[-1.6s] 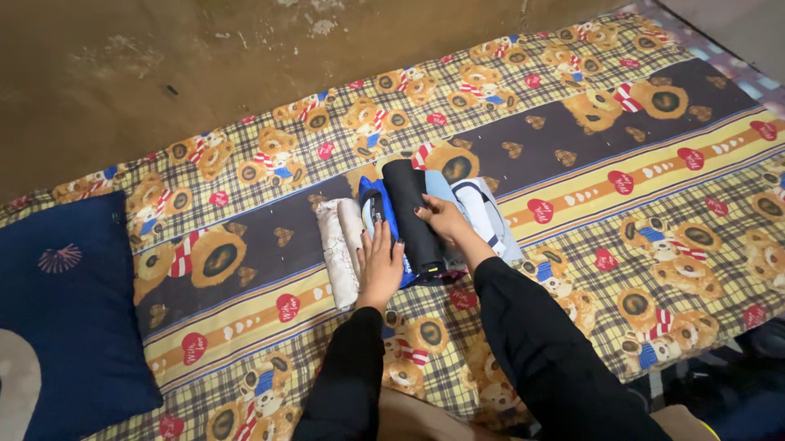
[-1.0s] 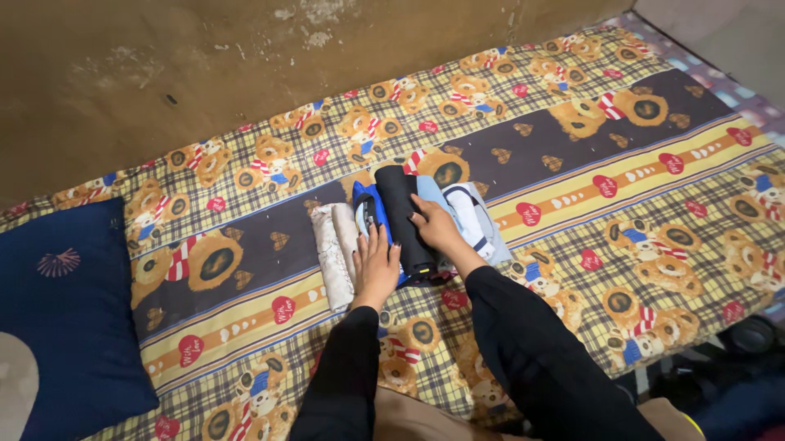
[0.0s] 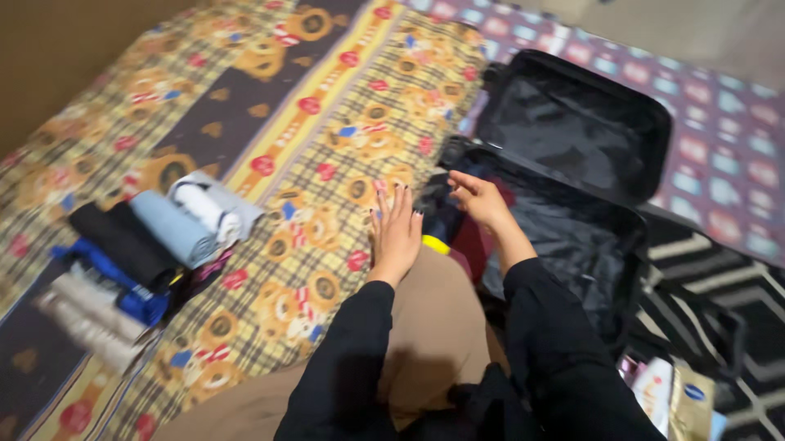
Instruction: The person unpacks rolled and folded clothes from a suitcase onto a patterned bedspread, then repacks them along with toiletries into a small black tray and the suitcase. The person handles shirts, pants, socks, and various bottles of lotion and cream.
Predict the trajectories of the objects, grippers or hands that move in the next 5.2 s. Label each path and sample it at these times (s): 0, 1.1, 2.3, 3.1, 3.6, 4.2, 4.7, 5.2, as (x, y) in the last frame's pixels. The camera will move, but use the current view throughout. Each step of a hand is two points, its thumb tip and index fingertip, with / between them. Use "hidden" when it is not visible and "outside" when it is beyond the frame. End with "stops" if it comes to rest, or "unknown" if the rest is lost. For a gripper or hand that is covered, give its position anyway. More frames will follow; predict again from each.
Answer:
plain maroon rolled garment: (476, 235) (494, 221) (244, 166) (164, 201) (162, 200) (166, 213) stops
navy and yellow rolled garment: (443, 223) (443, 223) (443, 223) (443, 223) (443, 223) (443, 223) (443, 223) (477, 211)
left hand: (418, 216)/(407, 187) (466, 225)/(463, 203) (208, 215)/(186, 193) (160, 228)/(131, 219) (170, 227)/(148, 214) (191, 229)/(169, 212) (366, 210)/(356, 185) (460, 221)/(454, 199)
right hand: (456, 191)/(452, 175) (477, 227)/(488, 229) (250, 167)/(243, 154) (168, 205)/(169, 202) (156, 193)/(138, 160) (214, 177)/(209, 155) (409, 176)/(402, 159) (492, 222)/(487, 216)

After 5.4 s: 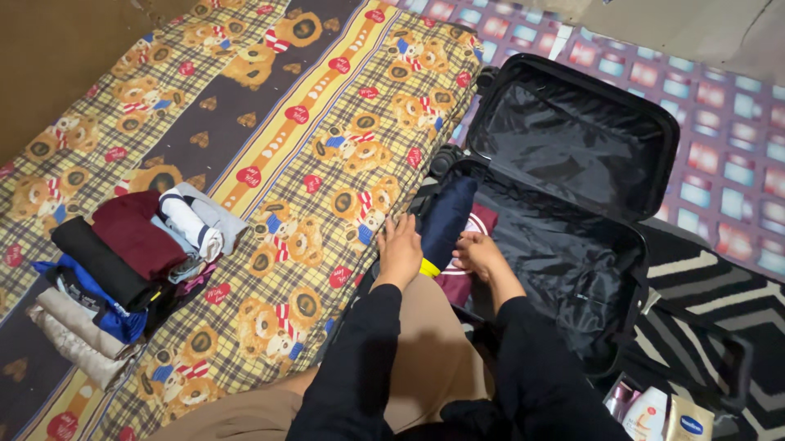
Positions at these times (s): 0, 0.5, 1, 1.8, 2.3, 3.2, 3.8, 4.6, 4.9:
navy and yellow rolled garment: (446, 224) (443, 222) (443, 222) (446, 222) (459, 222) (317, 205) (187, 182) (159, 188) (167, 189)
left hand: (417, 236)/(411, 215) (412, 240)/(409, 220) (405, 240)/(406, 224) (404, 242)/(403, 223) (402, 239)/(401, 220) (301, 217)/(293, 206) (144, 235)/(124, 222) stops
right hand: (459, 242)/(459, 234) (451, 240)/(457, 236) (436, 232)/(441, 234) (426, 239)/(450, 229) (458, 237)/(454, 226) (344, 240)/(332, 193) (198, 210)/(206, 166) (175, 217)/(168, 173) (171, 186)/(179, 162)

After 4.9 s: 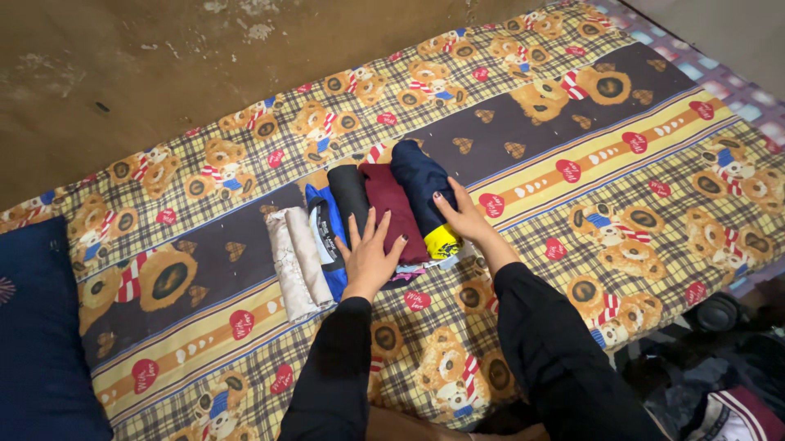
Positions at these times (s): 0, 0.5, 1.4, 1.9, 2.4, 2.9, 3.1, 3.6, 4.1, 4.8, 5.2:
maroon jersey with white collar: (740, 419) (740, 419) (740, 419) outside outside outside outside outside (654, 357) (469, 241) (416, 192)
left hand: (403, 240)/(388, 212) (408, 239)/(392, 211) (606, 368)/(607, 327) outside/(745, 433) outside/(713, 425) outside/(720, 431) outside/(721, 432) outside/(708, 418) (653, 378)/(651, 353) (450, 254)/(451, 251) (389, 204)/(389, 195)
right hand: (436, 199)/(449, 177) (431, 211)/(442, 184) (655, 332)/(649, 309) outside/(752, 439) outside outside outside outside (696, 421)/(690, 371) (499, 288)/(493, 244) (438, 224)/(436, 186)

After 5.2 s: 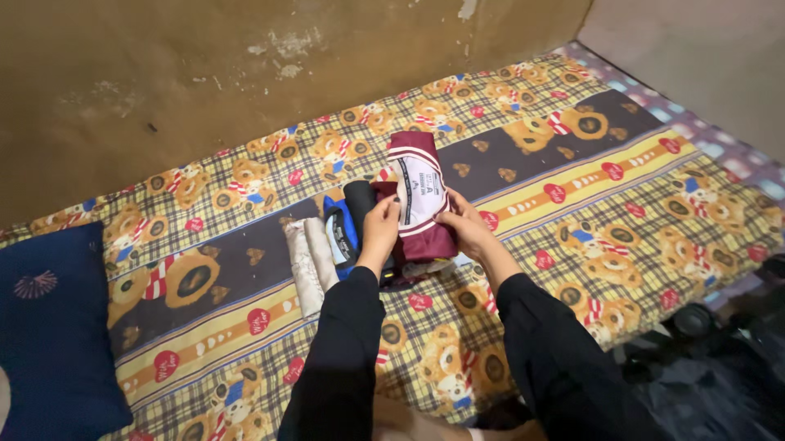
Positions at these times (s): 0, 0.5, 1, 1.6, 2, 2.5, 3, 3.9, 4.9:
maroon jersey with white collar: (420, 196) (408, 205) (408, 202) (414, 203) (410, 205) (406, 206) (406, 204) (407, 203) (404, 213)
left hand: (396, 204)/(397, 197) (402, 216)/(399, 200) (409, 223)/(397, 199) (403, 208)/(390, 186) (404, 215)/(391, 198) (400, 219)/(392, 200) (385, 225)/(370, 204) (377, 246)/(365, 224) (357, 299)/(338, 262)
right hand: (438, 219)/(438, 188) (420, 215)/(423, 192) (422, 216)/(428, 191) (421, 193)/(422, 172) (410, 199)/(407, 176) (407, 200)/(404, 179) (420, 205)/(423, 179) (416, 225)/(421, 197) (383, 280)/(365, 248)

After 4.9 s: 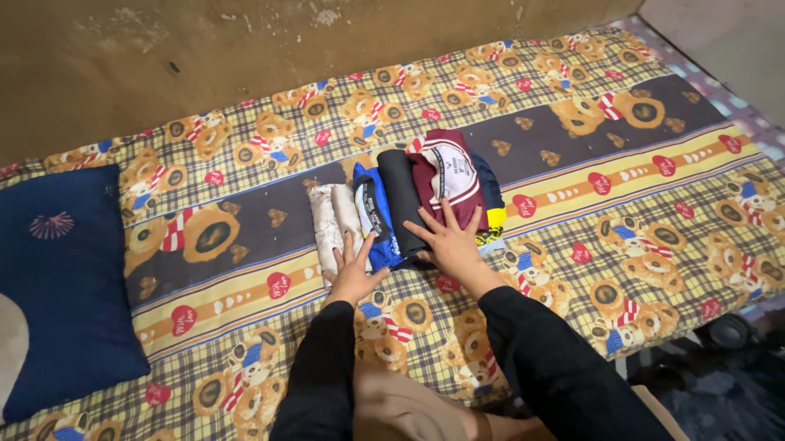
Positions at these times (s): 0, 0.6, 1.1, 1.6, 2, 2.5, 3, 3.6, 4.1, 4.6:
left hand: (389, 274)/(373, 233) (426, 244)/(414, 209) (467, 260)/(457, 224) (684, 406)/(693, 357) outside outside outside outside outside outside/(718, 426)
right hand: (420, 258)/(406, 223) (466, 218)/(468, 190) (516, 249)/(521, 219) (719, 411)/(741, 382) outside outside outside outside outside outside

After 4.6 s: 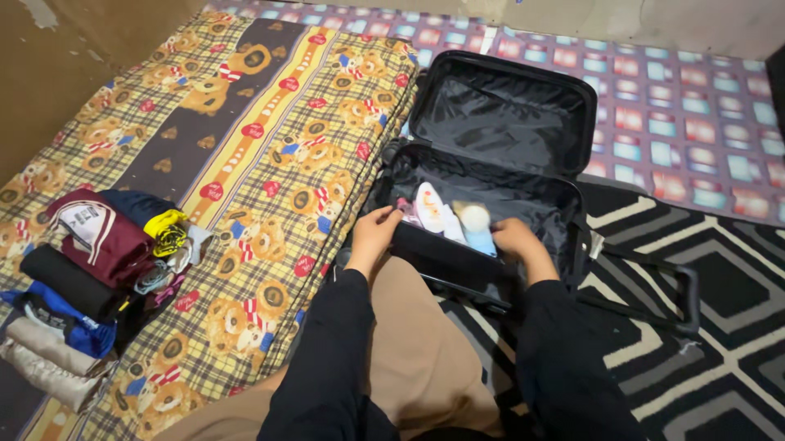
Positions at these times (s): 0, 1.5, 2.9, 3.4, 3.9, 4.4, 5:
small black tray: (444, 250) (391, 223) (352, 207) (348, 210) (325, 222) (229, 276) (200, 310)
gold Vaseline tube: (472, 217) (441, 219) stops
white lotion bottle with orange print: (435, 212) (418, 188) stops
flat pink cosmetic box: hidden (376, 221) hidden (421, 241) (415, 241) (322, 256) (200, 276)
small jar with blue lid: hidden (419, 221) (381, 229) (433, 202) (452, 208) stops
left hand: (400, 212)/(391, 207) (353, 232)/(341, 215) (320, 225)/(292, 206) (309, 234)/(289, 222) (279, 254)/(271, 247) (187, 327)/(185, 318) (166, 361)/(148, 360)
right hand: (488, 237)/(487, 233) (436, 249)/(437, 220) (383, 230)/(384, 213) (421, 206)/(433, 190) (416, 256)/(417, 233) (413, 227)/(413, 214) (211, 261)/(211, 252)

